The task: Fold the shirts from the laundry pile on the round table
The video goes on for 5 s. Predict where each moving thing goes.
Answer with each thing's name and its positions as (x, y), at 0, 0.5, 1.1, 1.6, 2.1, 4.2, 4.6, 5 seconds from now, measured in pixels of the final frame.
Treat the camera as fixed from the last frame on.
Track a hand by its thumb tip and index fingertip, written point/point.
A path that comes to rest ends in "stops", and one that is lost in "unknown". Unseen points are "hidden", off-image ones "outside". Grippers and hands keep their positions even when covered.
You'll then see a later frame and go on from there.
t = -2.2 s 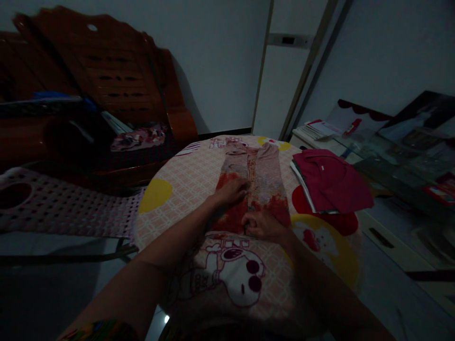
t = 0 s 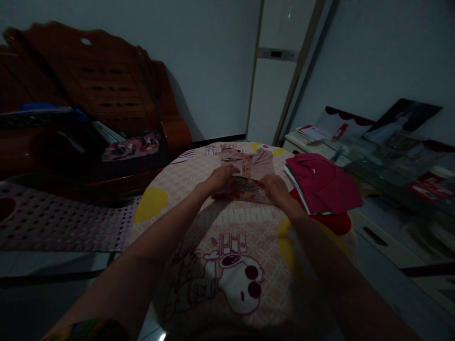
pink floral shirt: (245, 174) (246, 175) (246, 201) (244, 209) (247, 213) (249, 215) stops
left hand: (231, 180)/(238, 175) (228, 199)/(233, 195) (222, 242)/(227, 244) (213, 165)/(211, 166) (224, 166)/(224, 166) (220, 157)/(220, 156) stops
right hand: (264, 186)/(260, 185) (262, 201)/(254, 199) (262, 240)/(260, 243) (251, 191)/(245, 194) (262, 165)/(263, 165) unknown

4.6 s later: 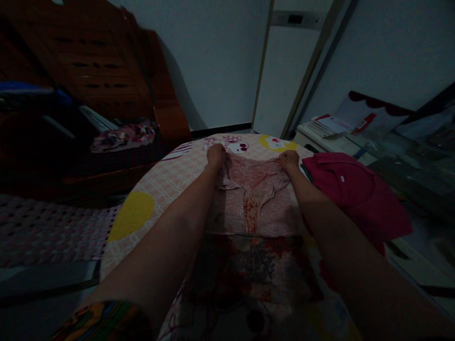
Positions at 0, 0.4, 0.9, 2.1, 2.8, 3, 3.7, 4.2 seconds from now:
left hand: (221, 153)/(224, 152) (222, 154)/(224, 153) (228, 155)/(231, 154) (222, 169)/(217, 172) (221, 171)/(218, 166) (221, 177)/(220, 168) (217, 161)/(217, 154) (214, 167)/(216, 163)

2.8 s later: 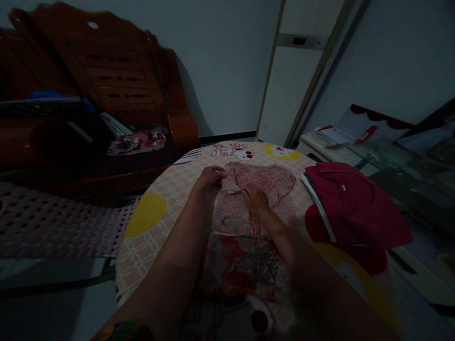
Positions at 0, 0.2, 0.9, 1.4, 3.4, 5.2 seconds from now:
left hand: (228, 176)/(225, 171) (228, 181)/(227, 173) (225, 167)/(225, 160) (221, 172)/(223, 169) (274, 201)/(279, 197) (263, 194)/(267, 191)
right hand: (243, 191)/(239, 194) (244, 191)/(240, 194) (248, 189)/(244, 180) (256, 180)/(255, 176) (295, 182)/(291, 180) (287, 172)/(284, 167)

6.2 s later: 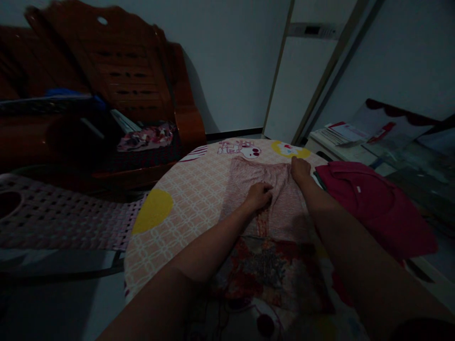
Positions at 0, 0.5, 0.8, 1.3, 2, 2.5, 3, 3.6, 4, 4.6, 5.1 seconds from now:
pink floral shirt: (268, 232) (265, 232) (266, 231) (266, 231) (263, 226) (262, 223) (262, 222) (263, 224) (263, 224) (262, 225) (264, 206)
right hand: (293, 164)/(290, 163) (272, 171)/(265, 171) (271, 166)/(264, 164) (276, 172)/(276, 167) (282, 218)/(278, 215) (280, 248)/(278, 236) (279, 250)/(282, 242) (283, 255)/(291, 251) (284, 259)/(290, 254) (287, 258)/(290, 259) (290, 193)/(287, 190)

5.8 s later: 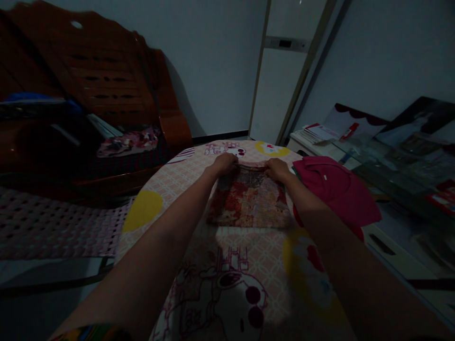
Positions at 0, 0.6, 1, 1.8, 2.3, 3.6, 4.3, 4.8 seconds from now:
left hand: (234, 167)/(235, 165) (233, 164)/(234, 162) (239, 175)/(240, 173) (218, 183)/(219, 176) (216, 203)/(211, 210) (223, 214)/(229, 201) (219, 213)/(231, 207) (213, 230)/(223, 233)
right hand: (267, 172)/(265, 170) (264, 166)/(263, 166) (255, 178)/(255, 175) (279, 194)/(275, 190) (285, 208)/(290, 219) (282, 209)/(281, 202) (278, 217)/(269, 214) (279, 234)/(275, 237)

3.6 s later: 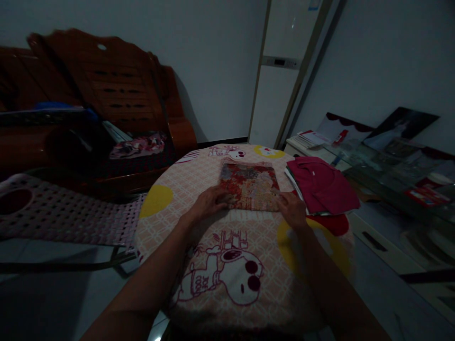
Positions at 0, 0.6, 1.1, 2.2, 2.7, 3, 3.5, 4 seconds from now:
pink floral shirt: (249, 187) (248, 185) (247, 195) (246, 204) stops
left hand: (225, 205)/(230, 194) (222, 204)/(232, 200) (217, 216)/(226, 219) (216, 184)/(217, 184) (219, 180)/(218, 178) (222, 179)/(219, 179) (223, 175)/(220, 178) (227, 177)/(223, 176)
right hand: (277, 200)/(276, 195) (274, 209)/(266, 207) (274, 222)/(271, 224) unknown

